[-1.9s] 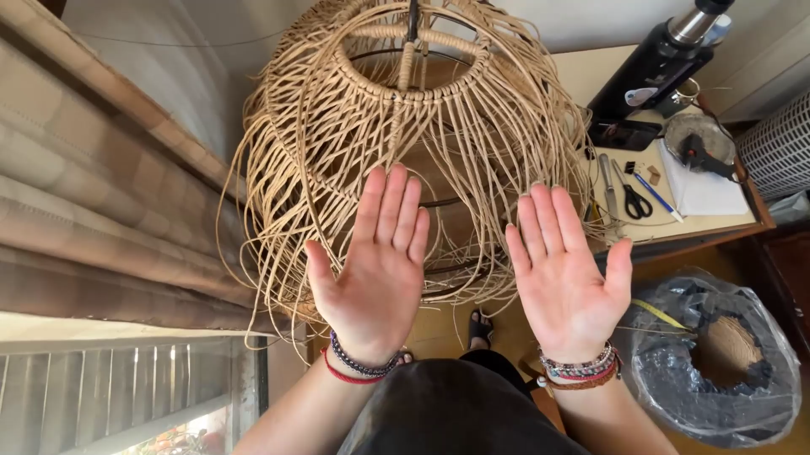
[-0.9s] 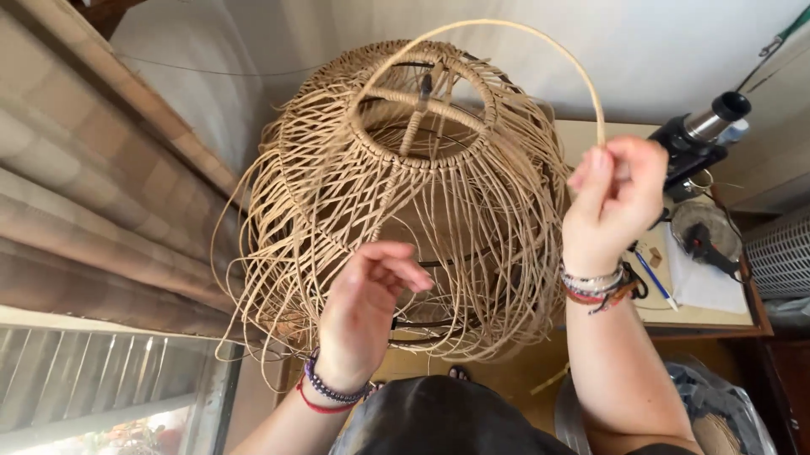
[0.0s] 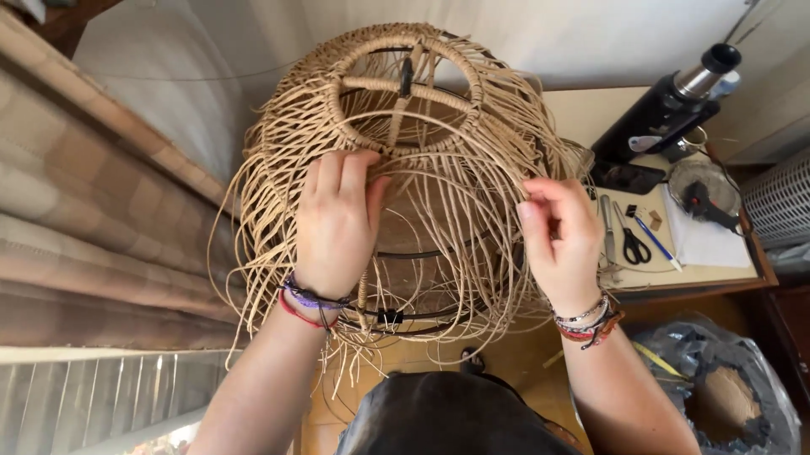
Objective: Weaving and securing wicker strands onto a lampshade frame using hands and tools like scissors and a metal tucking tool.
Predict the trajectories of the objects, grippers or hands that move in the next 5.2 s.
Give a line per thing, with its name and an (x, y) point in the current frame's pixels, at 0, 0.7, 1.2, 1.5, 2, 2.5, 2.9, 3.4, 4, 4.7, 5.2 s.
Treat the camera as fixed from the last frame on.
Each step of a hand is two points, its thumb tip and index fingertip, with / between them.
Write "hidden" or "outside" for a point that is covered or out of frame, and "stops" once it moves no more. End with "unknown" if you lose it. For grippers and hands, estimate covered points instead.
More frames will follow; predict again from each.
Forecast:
long wicker strand: (456, 133) (503, 242) (682, 245) (711, 202) (571, 210) (510, 194) (499, 91) (527, 100) (349, 245) (513, 327) (585, 328)
left hand: (385, 179)/(375, 159) (463, 220)/(467, 222) (613, 255)/(611, 255) (654, 241)/(668, 234) (543, 264)/(540, 239) (421, 225)/(408, 222) (434, 36)/(405, 27) (478, 84)/(508, 88) (226, 56)/(215, 52) (496, 327)/(504, 300) (550, 335)/(533, 360)
right hand: (530, 196)/(526, 184) (514, 281)/(565, 237) (710, 270)/(702, 273) (722, 218)/(710, 217) (640, 197)/(623, 195) (603, 188)/(590, 190) (578, 219)/(587, 165) (556, 225)/(557, 184) (585, 266)/(573, 257) (504, 309)/(493, 268) (651, 320)/(648, 261)

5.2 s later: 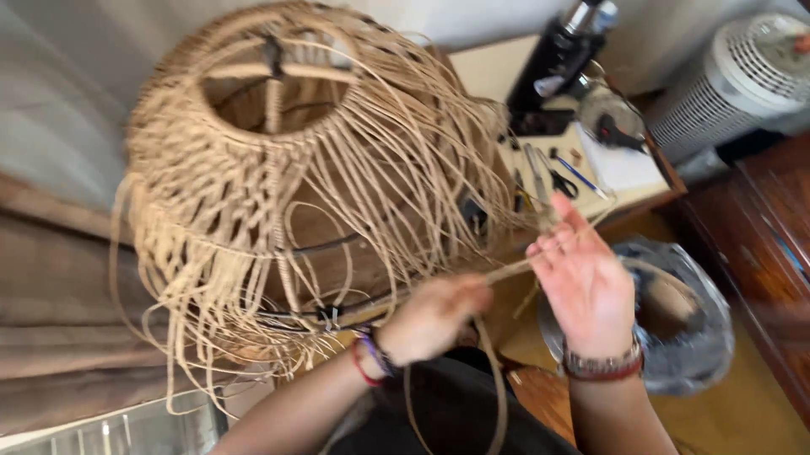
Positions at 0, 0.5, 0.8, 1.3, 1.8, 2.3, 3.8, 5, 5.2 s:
long wicker strand: (506, 272) (534, 287) (569, 269) (637, 275) (650, 154) (650, 136) (671, 139) (647, 146) (646, 151)
left hand: (485, 287)/(476, 316) (505, 317)/(504, 331) (606, 262)/(605, 213) (599, 283)/(615, 275) (652, 211)/(654, 218) (682, 90)/(721, 95) (739, 100)/(710, 63) (634, 169)/(625, 182) (628, 175)/(629, 194)
right hand: (568, 248)/(558, 194) (587, 249)/(554, 257) (542, 281)/(546, 287) (750, 212)/(708, 196) (666, 158)/(640, 169) (658, 165)/(636, 189) (677, 133)/(671, 146) (678, 117)/(666, 110) (670, 130)/(660, 122)

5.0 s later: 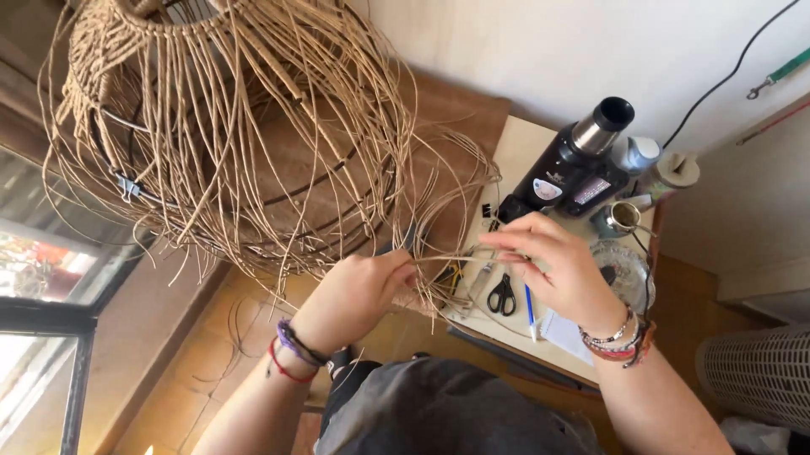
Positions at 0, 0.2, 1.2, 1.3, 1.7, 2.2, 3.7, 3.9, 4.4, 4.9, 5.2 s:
long wicker strand: (445, 259) (440, 263) (441, 264) (440, 265) (442, 260) (445, 261) (459, 227) (445, 210) (218, 201) (61, 152) (41, 117)
metal table knife: (482, 278) (482, 278) (482, 278) (482, 278) (482, 278) (482, 278) (513, 240) (552, 249) (236, 231) (83, 208) (79, 178)
left hand: (412, 268)/(407, 277) (404, 270)/(402, 291) (409, 270)/(403, 279) (406, 270)/(406, 274) (410, 264)/(405, 273) (409, 266)/(405, 274) (449, 238)/(452, 249) (437, 222)/(440, 238) (224, 202)/(243, 219) (56, 159)/(100, 151) (33, 129)/(45, 158)
right hand: (501, 258)/(483, 238) (482, 263)/(463, 242) (472, 254)/(477, 270) (471, 258)/(471, 269) (478, 253)/(477, 260) (482, 253)/(476, 257) (504, 252)/(508, 255) (544, 243)/(546, 237) (256, 259)/(235, 262) (98, 202)/(101, 185) (58, 194)/(61, 163)

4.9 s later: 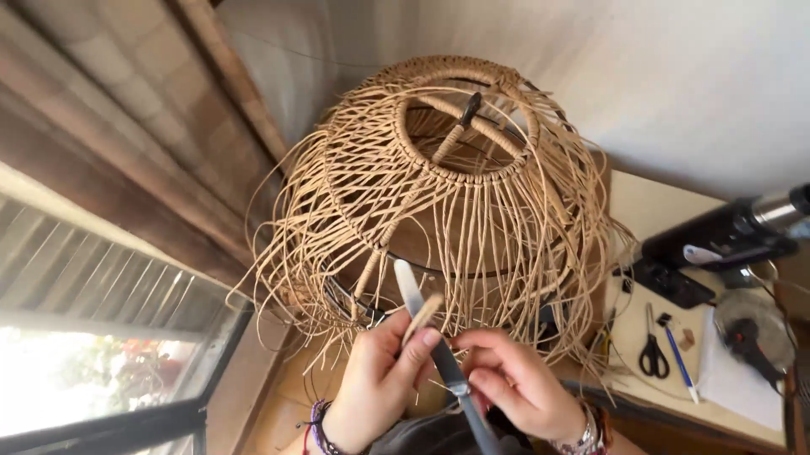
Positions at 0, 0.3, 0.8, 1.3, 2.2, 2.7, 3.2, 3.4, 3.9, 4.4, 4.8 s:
long wicker strand: (420, 318) (434, 296) (352, 181) (401, 145) (413, 156) (410, 153) (414, 155) (411, 154) (413, 160) (416, 158) (401, 165)
metal table knife: (453, 377) (477, 356) (535, 297) (533, 266) (498, 66) (481, 93) (478, 94) (469, 99) (484, 92) (490, 97) (548, 94)
left hand: (437, 333)/(448, 310) (447, 315)/(451, 341) (338, 189)/(359, 172) (399, 141)/(417, 137) (422, 154)/(426, 144) (426, 167)/(418, 140) (429, 168)/(412, 145) (426, 169)/(411, 145) (424, 171)/(415, 151) (424, 169)/(420, 151) (417, 148)/(422, 149)
right hand: (473, 371)/(456, 346) (449, 372)/(444, 337) (516, 259)/(505, 264) (507, 234)/(506, 221) (473, 64)/(448, 97) (453, 86)/(438, 116) (451, 91)/(435, 125) (448, 90)/(431, 130) (462, 101)/(438, 128) (470, 117)/(463, 118) (499, 109)/(489, 110)

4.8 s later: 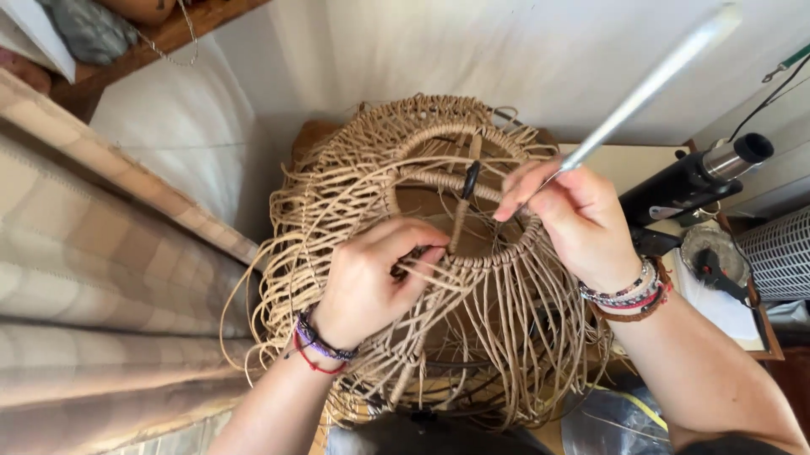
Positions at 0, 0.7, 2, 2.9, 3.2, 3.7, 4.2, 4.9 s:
long wicker strand: (428, 273) (389, 307) (429, 325) (430, 313) (424, 290) (431, 269) (448, 262) (445, 265)
metal table knife: (576, 158) (597, 227) (580, 418) (549, 356) (528, 307) (495, 234) (461, 249) (465, 256)
left hand: (440, 249)/(446, 247) (390, 273)/(406, 261) (434, 298)/(449, 288) (436, 291)/(449, 275) (430, 269)/(437, 258) (438, 256)/(438, 235) (452, 260)/(437, 238) (456, 248)/(439, 236)
right hand: (532, 191)/(517, 191) (567, 234)/(540, 220) (587, 435)/(563, 403) (546, 364)/(566, 359) (537, 360)/(535, 349) (460, 287)/(456, 284) (462, 254)/(449, 262) (452, 266)/(452, 240)

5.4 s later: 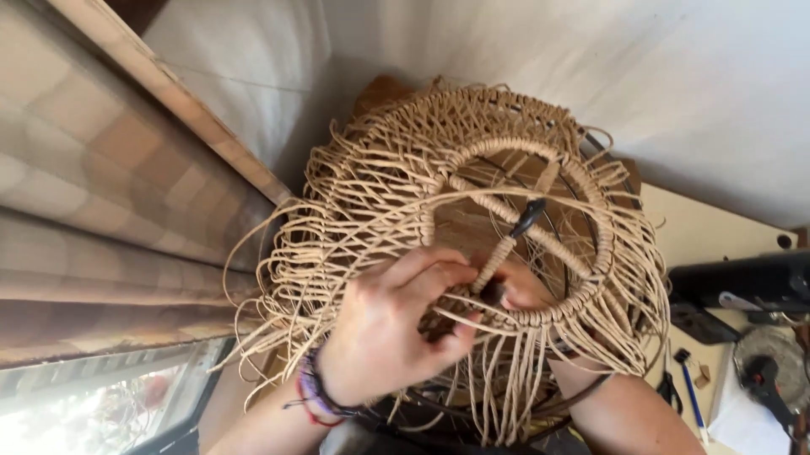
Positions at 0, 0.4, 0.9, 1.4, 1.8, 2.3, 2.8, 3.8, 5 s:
long wicker strand: (466, 316) (455, 318) (456, 322) (461, 319) (412, 296) (455, 327) (462, 318) (456, 346) (518, 394)
metal table knife: (491, 293) (478, 297) (487, 299) (491, 290) (501, 278) (498, 282) (496, 280) hidden (701, 424)
left hand: (478, 307)/(476, 278) (478, 323)/(454, 284) (487, 322)/(455, 285) (490, 346)/(455, 279) (426, 259)/(443, 243) (483, 313)/(510, 274) (482, 309)/(491, 269) (430, 345)/(438, 342) (453, 421)/(454, 408)
right hand: (487, 282)/(477, 276) (482, 290)/(466, 316) (485, 298)/(486, 328) (483, 295)/(479, 301) (504, 277)/(491, 290) (483, 268)/(465, 281) (474, 264)/(456, 278) (540, 396)/(525, 365) (616, 406)/(611, 398)

